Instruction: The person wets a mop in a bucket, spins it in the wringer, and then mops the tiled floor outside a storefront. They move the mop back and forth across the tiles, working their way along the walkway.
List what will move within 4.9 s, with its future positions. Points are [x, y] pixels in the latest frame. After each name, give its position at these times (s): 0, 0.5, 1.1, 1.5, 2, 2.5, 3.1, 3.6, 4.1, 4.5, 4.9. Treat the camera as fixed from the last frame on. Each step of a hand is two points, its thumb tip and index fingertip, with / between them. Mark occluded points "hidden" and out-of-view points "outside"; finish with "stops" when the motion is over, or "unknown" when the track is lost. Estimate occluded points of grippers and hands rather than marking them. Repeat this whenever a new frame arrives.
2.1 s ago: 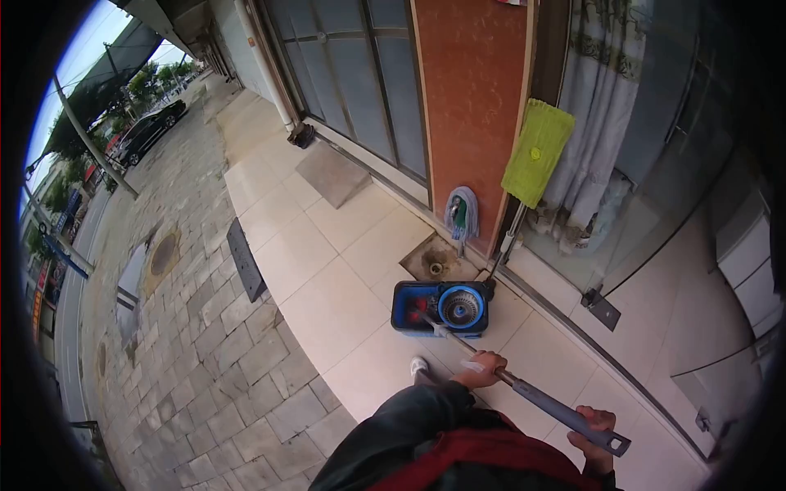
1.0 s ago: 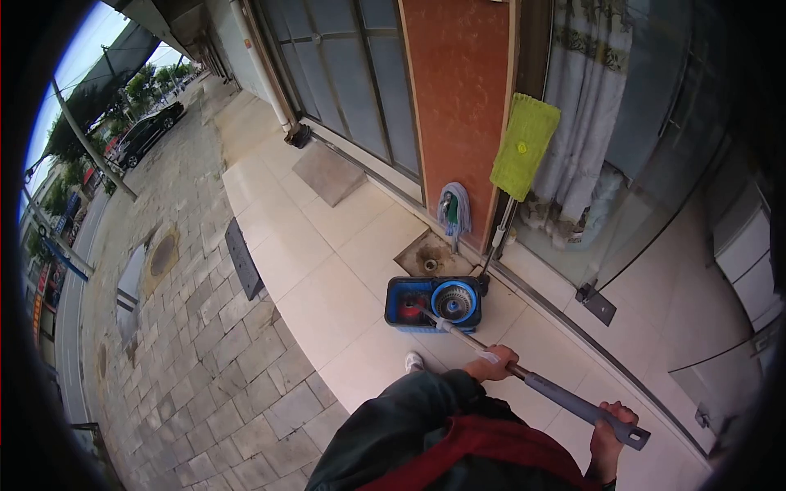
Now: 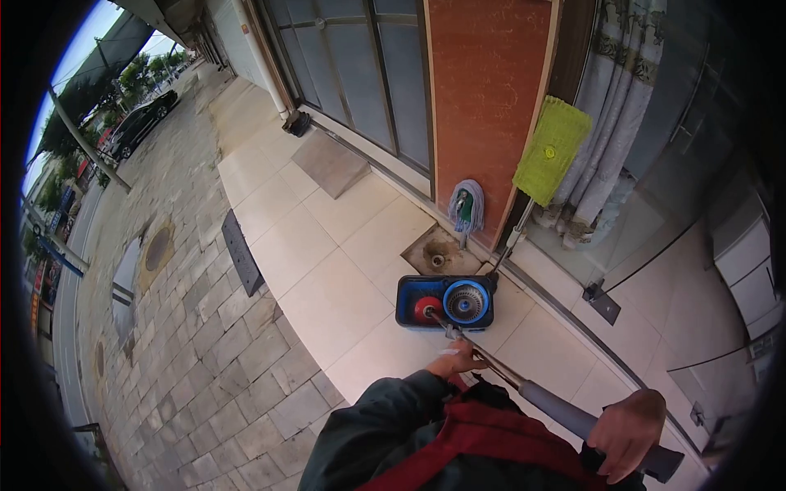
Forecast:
spin mop with red head and grey handle: [479, 352] [438, 310] [425, 289] [423, 295] [420, 297] [456, 315] [550, 346] [566, 307] [598, 178] [549, 161] [527, 187]
small white strip of tape: [448, 351] [435, 325] [425, 309] [428, 311] [420, 312] [454, 323] [549, 352] [527, 316] [520, 269] [512, 225] [499, 178]
left hand: [484, 365]/[477, 347] [475, 331]/[465, 323] [458, 313]/[453, 310] [459, 319]/[455, 317] [460, 311]/[449, 315] [484, 338]/[482, 334] [579, 368]/[576, 364] [568, 330]/[562, 323] [630, 91]/[623, 76] [580, 91]/[570, 98] [551, 167]/[545, 163]
right hand: [625, 468]/[620, 469] [553, 336]/[595, 300] [577, 328]/[624, 320] [650, 348]/[688, 272] [669, 375]/[726, 312] unknown

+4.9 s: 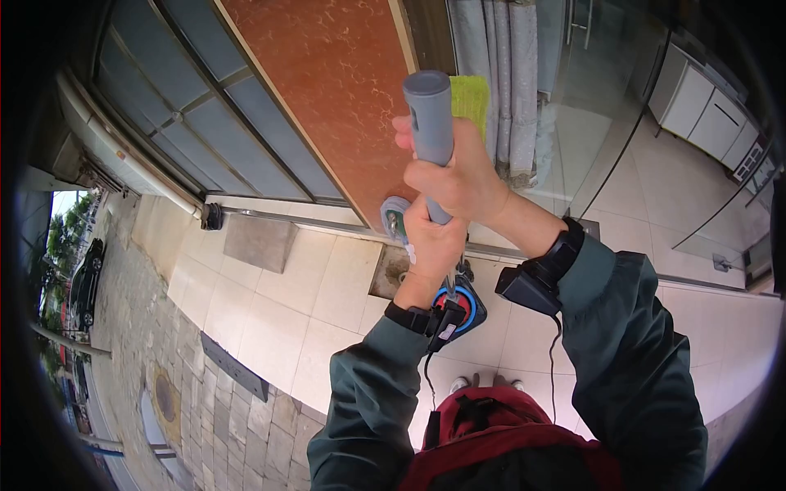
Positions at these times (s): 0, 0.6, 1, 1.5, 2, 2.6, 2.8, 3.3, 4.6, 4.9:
spin mop with red head and grey handle: [448, 264] [471, 307] [433, 416] [443, 312] [446, 391] [458, 305] [461, 328] [461, 297] [486, 374] [480, 384]
small white strip of tape: [410, 252] [362, 272] [275, 307] [410, 317] [329, 293] [403, 267] [385, 283] [430, 282] [484, 385] [472, 397]
left hand: [467, 201]/[457, 197] [484, 280]/[480, 264] [456, 164]/[447, 164] [453, 276]/[447, 265] [474, 175]/[464, 153] [485, 223]/[473, 207] [513, 191]/[491, 163] [478, 248]/[470, 236] [507, 398]/[512, 393] [498, 405]/[503, 401]
right hand: [411, 164]/[410, 146] [451, 280]/[455, 254] [133, 226]/[176, 30] [417, 284]/[409, 259] [246, 137]/[311, 81] [427, 217]/[407, 164] [407, 147]/[374, 38] [451, 249]/[446, 229] [482, 369]/[480, 368] [465, 385]/[465, 387]

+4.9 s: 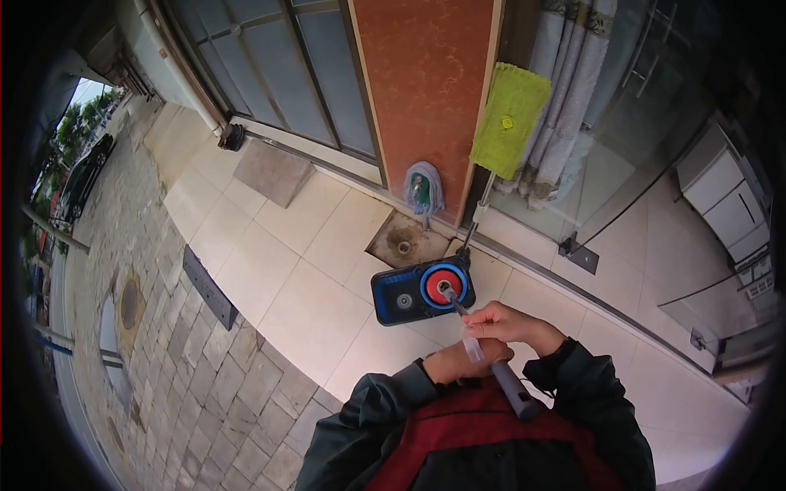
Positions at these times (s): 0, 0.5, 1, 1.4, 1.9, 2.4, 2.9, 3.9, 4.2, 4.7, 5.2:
spin mop with red head and grey handle: [479, 341] [475, 339] [492, 300] [487, 345] [492, 413] [480, 424] [439, 406] [396, 375] [395, 372] [396, 377] [401, 376]
small white strip of tape: [472, 349] [509, 337] [533, 399] [519, 405] outside outside outside [403, 406] [399, 405] hidden hidden
left hand: [490, 368]/[497, 365] [487, 365]/[489, 360] [511, 316]/[500, 308] [502, 361]/[498, 353] [488, 434]/[489, 429] [473, 442]/[477, 437] [424, 432]/[431, 426] [397, 408]/[392, 411] [396, 398]/[392, 405] [399, 408]/[390, 411] [405, 409]/[393, 407]
right hand: [470, 333]/[466, 338] [519, 326]/[515, 326] [536, 402]/[537, 398] [530, 403]/[524, 405] outside outside outside [396, 417]/[390, 415] [397, 412]/[388, 411] [407, 409]/[399, 402] [394, 426]/[409, 417]

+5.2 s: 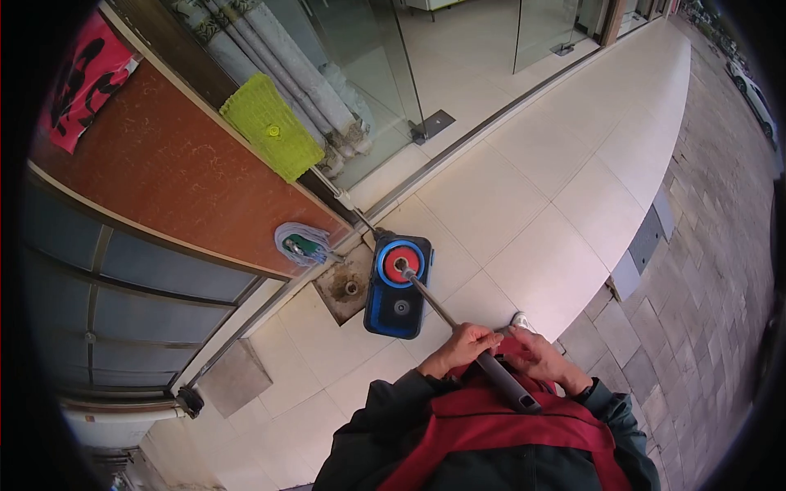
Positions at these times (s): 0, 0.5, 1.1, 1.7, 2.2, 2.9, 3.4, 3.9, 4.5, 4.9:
spin mop with red head and grey handle: [461, 331] [466, 331] [490, 327] [492, 304] [538, 294] [523, 150] [515, 123] [503, 68] [501, 73] [486, 128]
left hand: [499, 339]/[492, 350] [510, 338]/[514, 344] [525, 345]/[521, 351] [484, 318]/[484, 291] [555, 310]/[544, 303] [518, 183]/[507, 183] [518, 155]/[509, 158] [525, 91]/[516, 95] [506, 98]/[503, 104] [488, 147]/[484, 158]
right hand: [513, 355]/[509, 336] [514, 347]/[513, 345] [619, 386]/[621, 388] [582, 376]/[589, 351] unknown

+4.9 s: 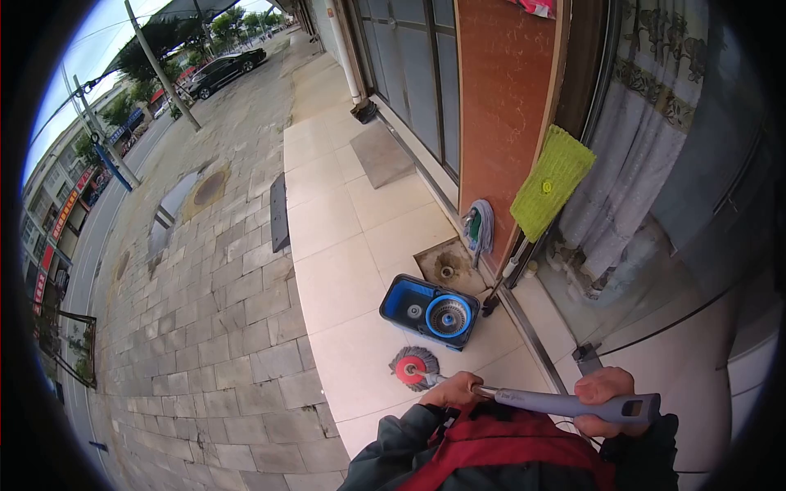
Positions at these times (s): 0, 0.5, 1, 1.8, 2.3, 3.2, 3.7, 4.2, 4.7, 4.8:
spin mop with red head and grey handle: [473, 389] [439, 371] [463, 327] [336, 301] [335, 304] [427, 201] [395, 235] [336, 280] [385, 310] [424, 314]
left hand: [485, 400]/[477, 394] [457, 381]/[455, 375] [470, 349]/[471, 343] [344, 288]/[348, 297] [342, 291]/[346, 299] [450, 238]/[446, 238] [438, 263]/[439, 262] [371, 292]/[369, 294] [413, 326]/[413, 324] [446, 334]/[446, 333]
right hand: [576, 424]/[588, 401] [532, 390]/[528, 376] [569, 317]/[569, 284] [495, 215]/[492, 217] [480, 205]/[475, 205] [514, 124]/[502, 84] [417, 200]/[415, 176] [382, 243]/[389, 217] [465, 278]/[468, 250] [524, 299]/[531, 270]

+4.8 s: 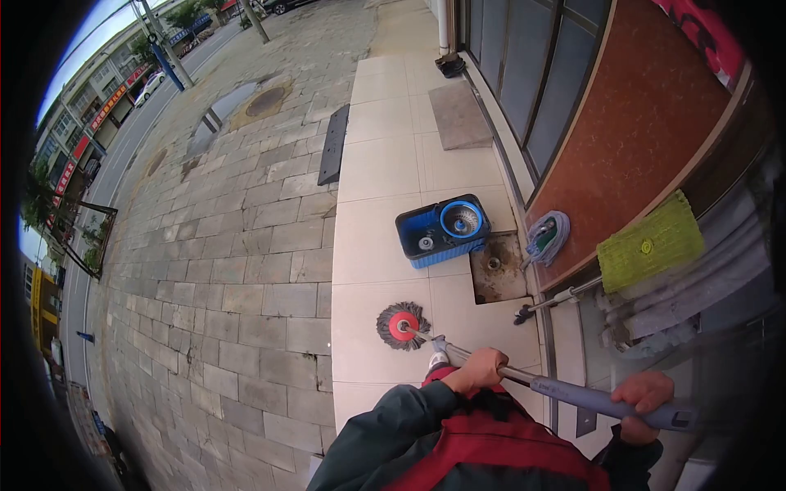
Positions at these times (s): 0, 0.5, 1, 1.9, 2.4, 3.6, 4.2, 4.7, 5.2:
spin mop with red head and grey handle: [497, 367] [554, 407] [420, 259] [361, 175] [470, 342] outside outside [354, 452] outside
left hand: [500, 374]/[499, 372] [559, 407]/[555, 405] [435, 272]/[434, 268] [382, 195]/[379, 191] [477, 363]/[474, 358] [425, 483]/[416, 480] outside [389, 438]/[384, 433] outside
right hand: [622, 427]/[643, 405] [667, 459]/[684, 442] [504, 325]/[502, 311] [405, 199]/[404, 193] [575, 416]/[591, 403] outside outside outside outside

